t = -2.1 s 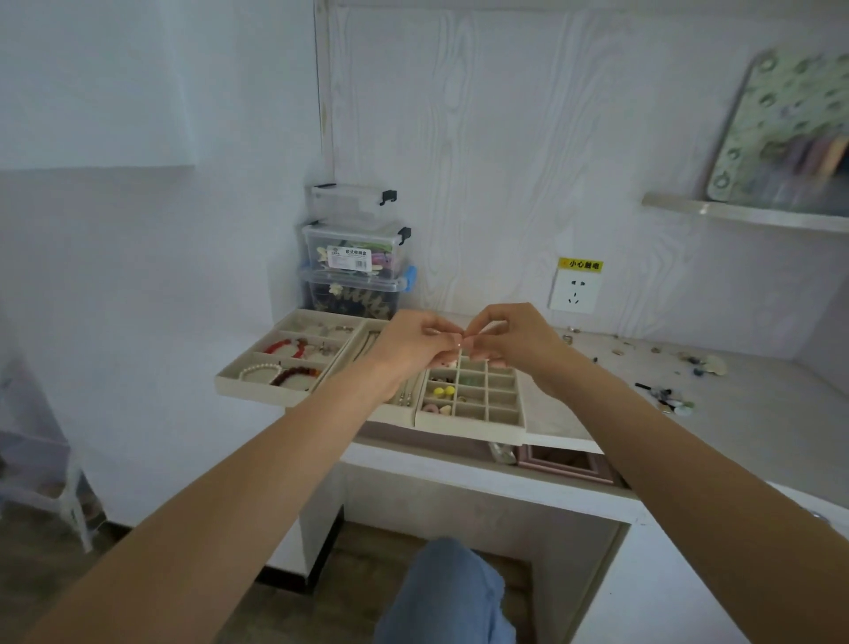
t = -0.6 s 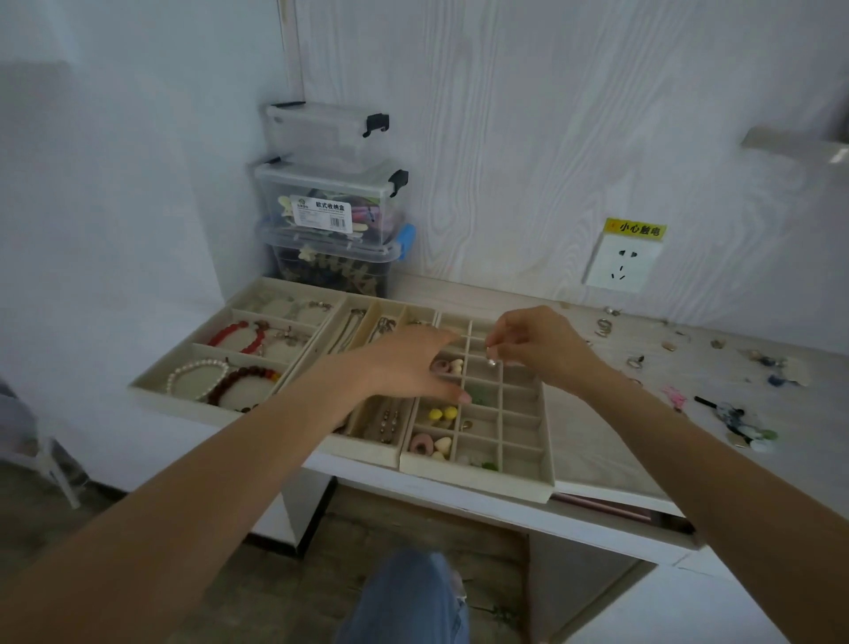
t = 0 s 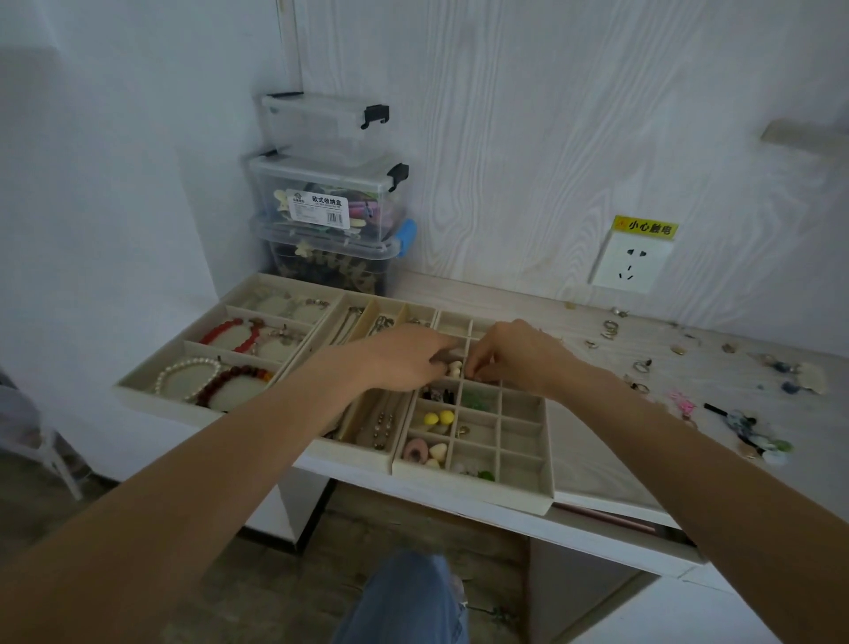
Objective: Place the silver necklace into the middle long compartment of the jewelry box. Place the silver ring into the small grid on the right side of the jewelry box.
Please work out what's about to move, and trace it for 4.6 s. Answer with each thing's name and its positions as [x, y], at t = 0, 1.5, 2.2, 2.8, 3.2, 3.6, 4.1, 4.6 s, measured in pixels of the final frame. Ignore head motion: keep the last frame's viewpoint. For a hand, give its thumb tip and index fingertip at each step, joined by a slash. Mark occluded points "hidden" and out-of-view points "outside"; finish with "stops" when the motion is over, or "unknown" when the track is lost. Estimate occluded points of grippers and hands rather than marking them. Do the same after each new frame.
silver ring: [610, 327] [610, 327] [610, 327] [610, 327] [610, 327] [610, 327] [622, 317] [636, 307]
left hand: [449, 365]/[465, 344] [441, 355]/[456, 355] [438, 355]/[453, 358] [442, 357]/[464, 340] [519, 348]/[527, 334] [604, 333]/[605, 325] [608, 331]/[609, 329] [632, 301]/[630, 312]
right hand: [474, 372]/[461, 373] [484, 360]/[481, 354] [481, 359]/[468, 361] [491, 352]/[477, 352] [611, 348]/[593, 342] [647, 362]/[638, 340] [662, 356]/[644, 355] [653, 340]/[663, 335]

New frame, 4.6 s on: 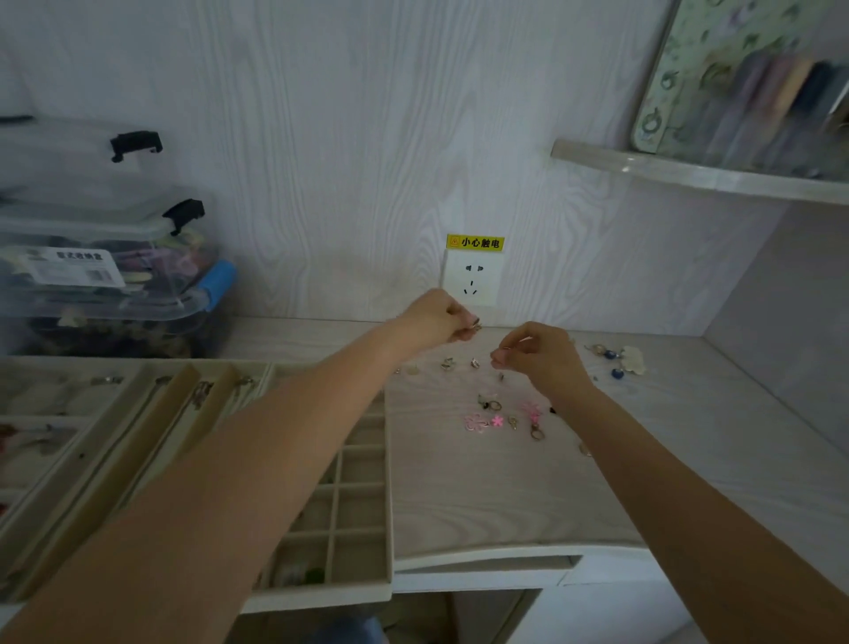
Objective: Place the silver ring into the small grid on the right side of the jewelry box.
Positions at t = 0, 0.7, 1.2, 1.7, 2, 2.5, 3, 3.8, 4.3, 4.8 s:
silver ring: [476, 325] [378, 371] [333, 373] [362, 398] [365, 397] [371, 394] [377, 390] hidden hidden hidden
left hand: [471, 320]/[473, 331] [367, 363]/[380, 371] [316, 376]/[323, 375] [291, 410]/[333, 379] [296, 407]/[332, 378] [297, 407]/[341, 379] [305, 400]/[340, 372] [309, 392]/[334, 385] [316, 395]/[337, 386] [339, 383]/[353, 382]
right hand: [495, 357]/[502, 351] [380, 365]/[379, 374] [332, 367]/[335, 378] [367, 396]/[378, 388] [361, 398]/[373, 385] [371, 364]/[350, 379] [369, 381]/[369, 378] [384, 386]/[386, 379] [383, 386]/[384, 377] [398, 374]/[399, 378]

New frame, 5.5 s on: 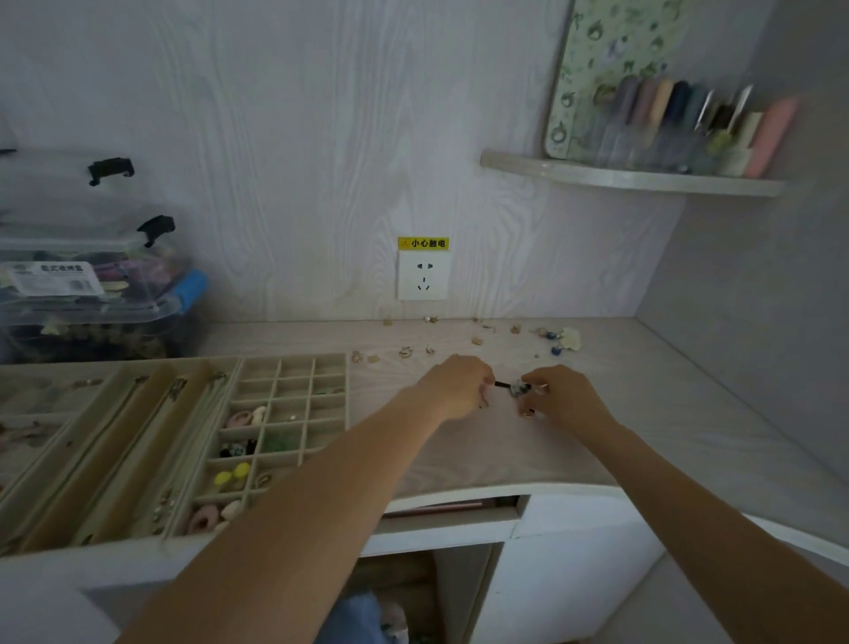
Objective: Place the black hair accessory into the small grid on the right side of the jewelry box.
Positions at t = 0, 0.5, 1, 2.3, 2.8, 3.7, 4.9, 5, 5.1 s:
black hair clip with ornament: [516, 389] [525, 390] [495, 332] [228, 421] [236, 437] [230, 441] stops
left hand: [467, 386]/[488, 378] [507, 372]/[511, 373] [498, 307]/[492, 316] [209, 416]/[204, 428] [221, 426]/[233, 427] [226, 419]/[229, 413] stops
right hand: [525, 397]/[522, 381] [521, 374]/[523, 374] [494, 332]/[501, 323] [274, 406]/[269, 414] [269, 420]/[265, 423] [247, 423]/[251, 417] [247, 437]/[246, 435] [248, 437]/[250, 434] [249, 434]/[249, 428]

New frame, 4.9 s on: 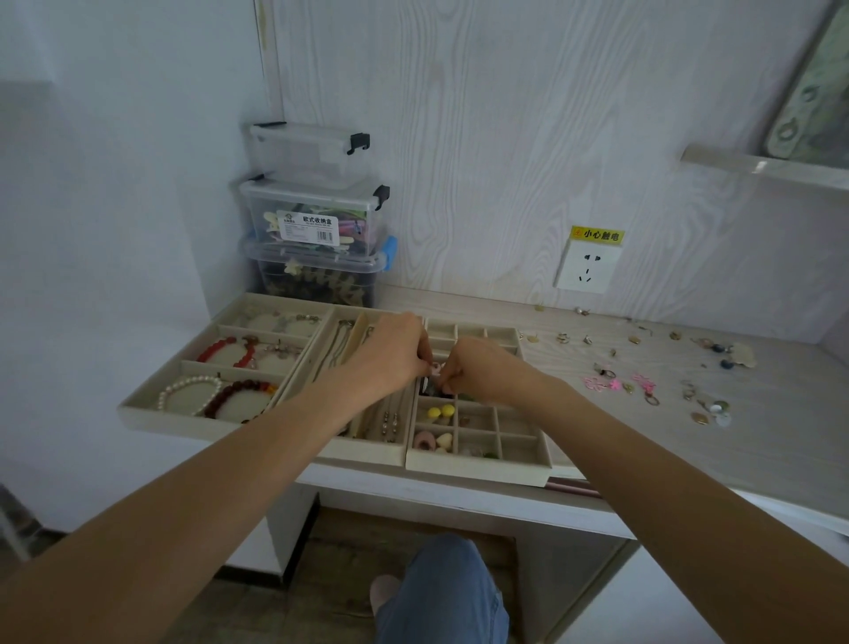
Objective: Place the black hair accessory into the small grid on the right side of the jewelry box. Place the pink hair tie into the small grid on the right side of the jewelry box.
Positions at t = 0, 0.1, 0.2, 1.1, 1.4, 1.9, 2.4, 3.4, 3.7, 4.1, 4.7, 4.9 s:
pink flower hair tie: [604, 385] [604, 385] [604, 385] [604, 385] [604, 385] [604, 385] [604, 385] [605, 386] [604, 385] [596, 368] [578, 335] [548, 350]
pink flower hair tie: [645, 384] [645, 384] [645, 384] [645, 384] [645, 384] [645, 384] [650, 377] [660, 362] [662, 357] [666, 349] hidden hidden
left hand: [435, 362]/[434, 358] [435, 361]/[434, 358] [436, 360]/[435, 359] [425, 366]/[429, 375] [418, 371]/[436, 374] [414, 375]/[428, 374] [562, 341]/[564, 348] [597, 385]/[585, 362] [596, 383]/[582, 356] [600, 364]/[604, 368] [563, 340]/[577, 329] [547, 356]/[550, 339]
right hand: [445, 384]/[437, 383] [446, 384]/[441, 383] [447, 382]/[440, 378] [441, 374]/[439, 372] [450, 376]/[451, 380] [442, 370]/[447, 383] [613, 360]/[608, 339] [649, 361]/[654, 361] [655, 371]/[646, 355] [658, 366]/[643, 347] [581, 334]/[571, 330] [558, 359]/[547, 352]

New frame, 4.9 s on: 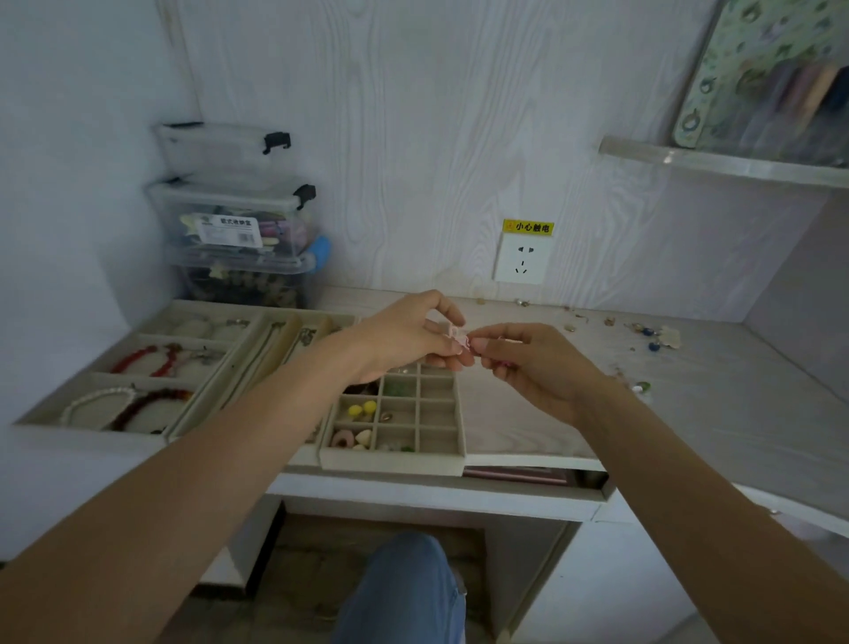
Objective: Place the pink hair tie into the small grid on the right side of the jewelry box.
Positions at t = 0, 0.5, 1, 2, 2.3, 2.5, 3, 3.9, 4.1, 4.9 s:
pink flower hair tie: [459, 341] [421, 401] [432, 437] [444, 440] [447, 443] [447, 443] [447, 443] [447, 443] [447, 443] hidden
pink flower hair tie: hidden hidden [480, 408] hidden hidden hidden hidden [433, 414] [429, 425] [440, 441]
left hand: [459, 347]/[464, 331] [418, 401]/[421, 389] [428, 426]/[427, 419] [412, 420]/[442, 430] [417, 431]/[439, 431] [420, 427]/[440, 425] [420, 425]/[440, 429] [431, 398]/[433, 395] [425, 410]/[428, 404] [429, 418]/[426, 408]
right hand: [472, 349]/[463, 343] [435, 392]/[436, 393] [446, 426]/[447, 424] [447, 424]/[453, 410] [451, 415]/[450, 406] [444, 415]/[443, 410] [441, 418]/[451, 419] [446, 411]/[449, 408] [456, 421]/[442, 416] [453, 439]/[448, 434]

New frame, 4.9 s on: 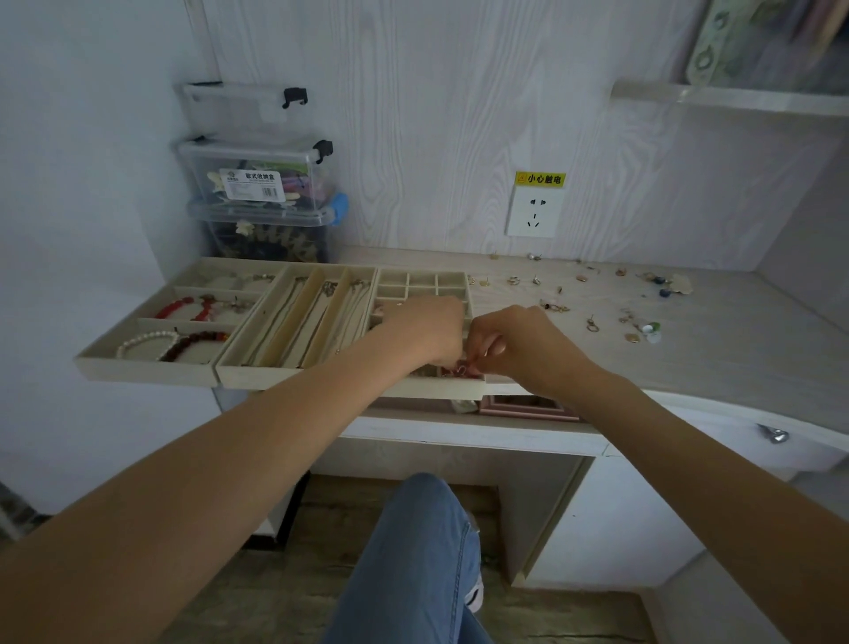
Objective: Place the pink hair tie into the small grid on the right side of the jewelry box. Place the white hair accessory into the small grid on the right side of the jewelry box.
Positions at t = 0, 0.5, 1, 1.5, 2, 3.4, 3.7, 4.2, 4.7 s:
left hand: [450, 351]/[446, 343] [441, 354]/[445, 346] [445, 364]/[445, 357] [436, 351]/[454, 366] [434, 355]/[461, 364] [427, 352]/[457, 364] [419, 351]/[458, 362] stops
right hand: [473, 366]/[468, 361] [472, 356]/[461, 359] [471, 372]/[469, 363] [474, 363]/[470, 357] [467, 357]/[463, 371] [466, 357]/[461, 357] [460, 354]/[457, 356] [455, 358]/[451, 361] [472, 361]/[455, 367]

